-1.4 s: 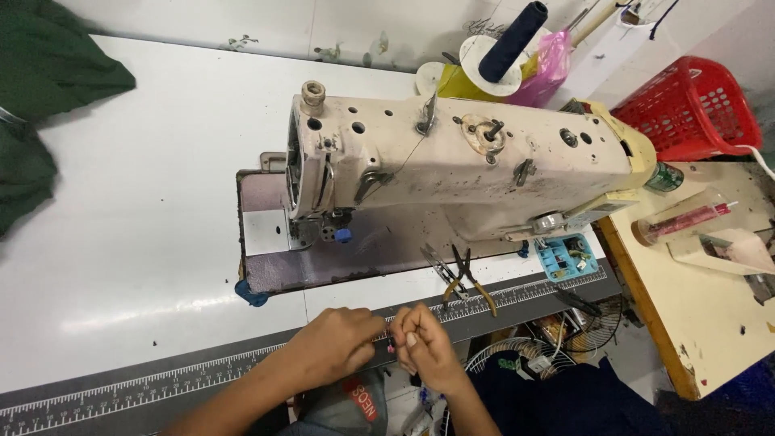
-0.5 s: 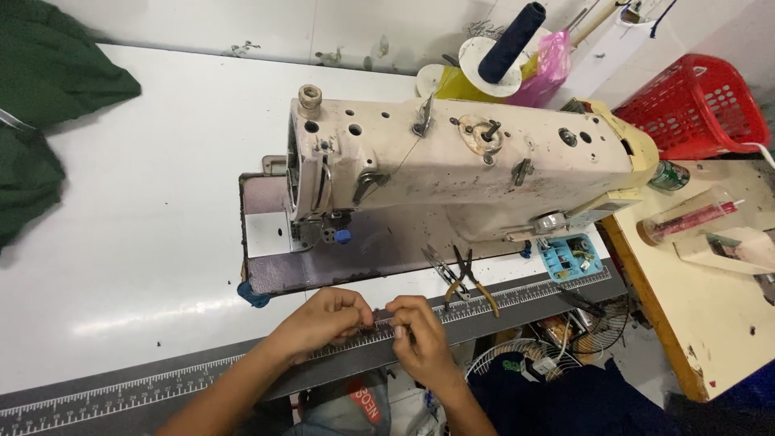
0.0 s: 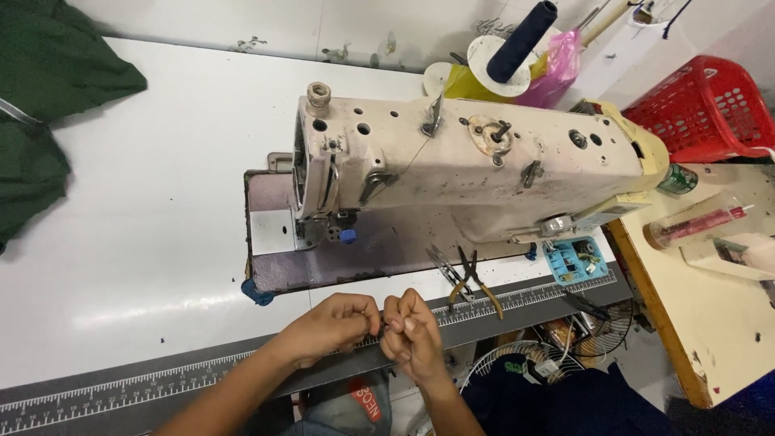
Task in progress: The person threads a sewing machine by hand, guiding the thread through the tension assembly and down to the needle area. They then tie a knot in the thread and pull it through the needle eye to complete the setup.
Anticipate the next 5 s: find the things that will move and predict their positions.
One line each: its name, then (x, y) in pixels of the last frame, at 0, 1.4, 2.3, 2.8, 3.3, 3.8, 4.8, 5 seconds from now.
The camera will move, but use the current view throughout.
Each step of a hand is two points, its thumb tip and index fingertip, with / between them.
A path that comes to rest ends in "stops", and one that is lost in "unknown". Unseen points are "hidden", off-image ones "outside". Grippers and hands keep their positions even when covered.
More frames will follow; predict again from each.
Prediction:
small dark metal machine part: (383, 325) (382, 322) (385, 320) (381, 332) (387, 337) (385, 332) (390, 352) (391, 353)
left hand: (368, 326)/(375, 335) (378, 329)/(376, 326) (380, 320)/(380, 324) (379, 331)/(377, 340) (379, 332)/(378, 339) (379, 333)/(379, 332) (385, 348)/(388, 347) (385, 349)/(389, 349)
right hand: (401, 319)/(404, 322) (391, 323)/(388, 326) (389, 326)/(397, 322) (386, 338)/(389, 330) (388, 346)/(405, 344) (393, 338)/(386, 326) (392, 361)/(416, 355) (395, 361)/(425, 370)

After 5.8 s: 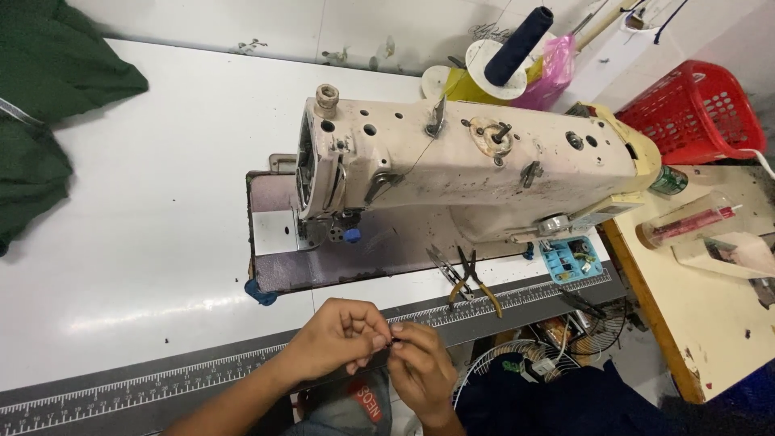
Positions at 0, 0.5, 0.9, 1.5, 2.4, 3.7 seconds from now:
small dark metal machine part: (392, 340) (382, 335) (386, 341) (381, 350) hidden (404, 421)
left hand: (386, 342)/(390, 344) (382, 333)/(381, 343) (384, 341)/(387, 347) (368, 354)/(378, 354) (350, 334)/(358, 332) outside/(400, 430)
right hand: (391, 352)/(397, 347) (385, 343)/(386, 333) (388, 347)/(390, 342) (412, 346)/(411, 341) (448, 347)/(451, 342) (402, 423)/(409, 411)

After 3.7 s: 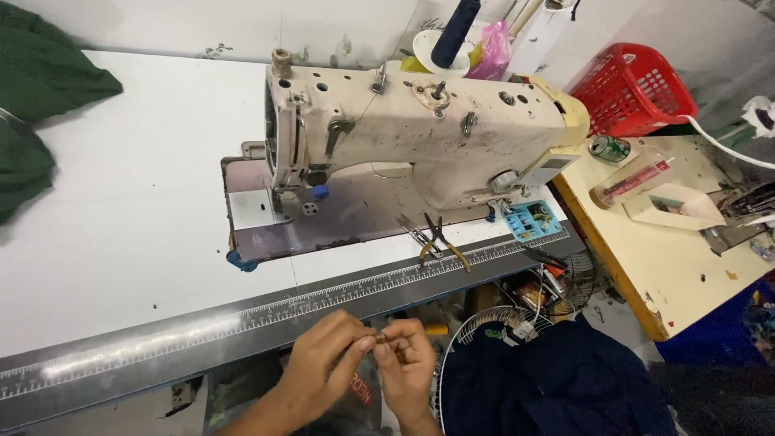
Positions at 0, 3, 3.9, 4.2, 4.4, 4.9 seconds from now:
small dark metal machine part: (379, 338) hidden (306, 320) (307, 318) (307, 320) (330, 317)
right hand: (379, 345)/(385, 338) (317, 342)/(314, 329) (316, 332)/(316, 317) (320, 326)/(320, 315) (322, 326)/(323, 321) (341, 324)/(344, 314)

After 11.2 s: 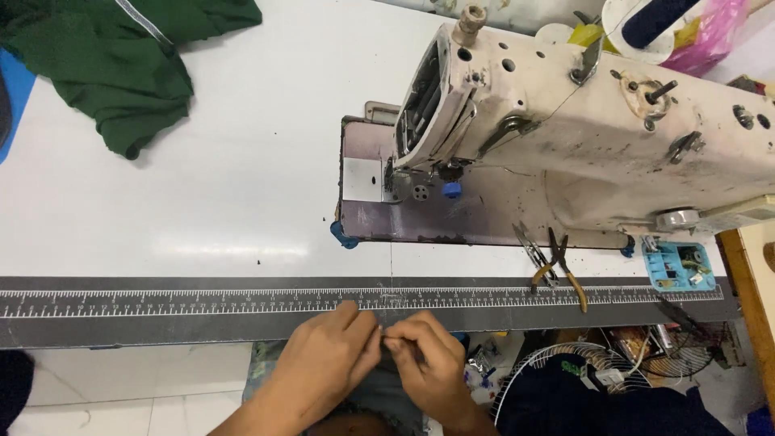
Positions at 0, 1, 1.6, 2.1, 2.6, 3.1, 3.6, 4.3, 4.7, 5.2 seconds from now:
small dark metal machine part: (383, 335) (465, 289) (533, 282) (510, 285) (504, 284) (496, 285) (495, 285) (493, 285) stops
metal thread tension knob: (685, 147) (685, 147) (685, 147) (696, 151) (705, 141) (686, 145) (689, 151) (687, 157) stops
left hand: (377, 333)/(364, 339) (465, 279)/(454, 294) (517, 284)/(515, 294) (491, 287)/(494, 296) (487, 290)/(491, 296) (481, 293)/(483, 298) (479, 297)/(481, 300) (480, 293)/(477, 297) stops
right hand: (392, 341)/(387, 338) (471, 308)/(471, 298) (674, 173)/(737, 114) (691, 159)/(706, 122) (701, 152)/(720, 99) (676, 164)/(714, 131) (677, 167)/(703, 151) (676, 161)/(689, 149) (662, 169)/(688, 171) (682, 173)/(685, 164)

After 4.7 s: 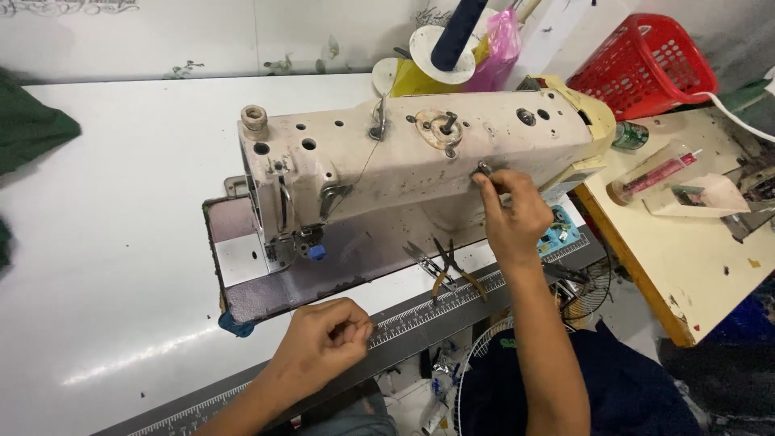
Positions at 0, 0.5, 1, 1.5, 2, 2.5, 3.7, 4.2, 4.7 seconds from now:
small dark metal machine part: (373, 325) (373, 325) (374, 322) (393, 327) (395, 337) (422, 285) (405, 227) (404, 215) hidden
left hand: (366, 334)/(365, 341) (368, 335)/(368, 341) (367, 330)/(364, 337) (390, 336)/(388, 330) (393, 345)/(386, 343) (413, 310)/(420, 284) (403, 230)/(404, 221) (402, 220)/(399, 212) (416, 211)/(414, 199)
right hand: (476, 180)/(493, 177) (490, 179)/(487, 174) (498, 187)/(491, 172) (464, 283)/(468, 255) (416, 347)/(409, 321) (423, 288)/(423, 276) (415, 233)/(410, 220) (417, 219)/(414, 214) (474, 193)/(487, 179)

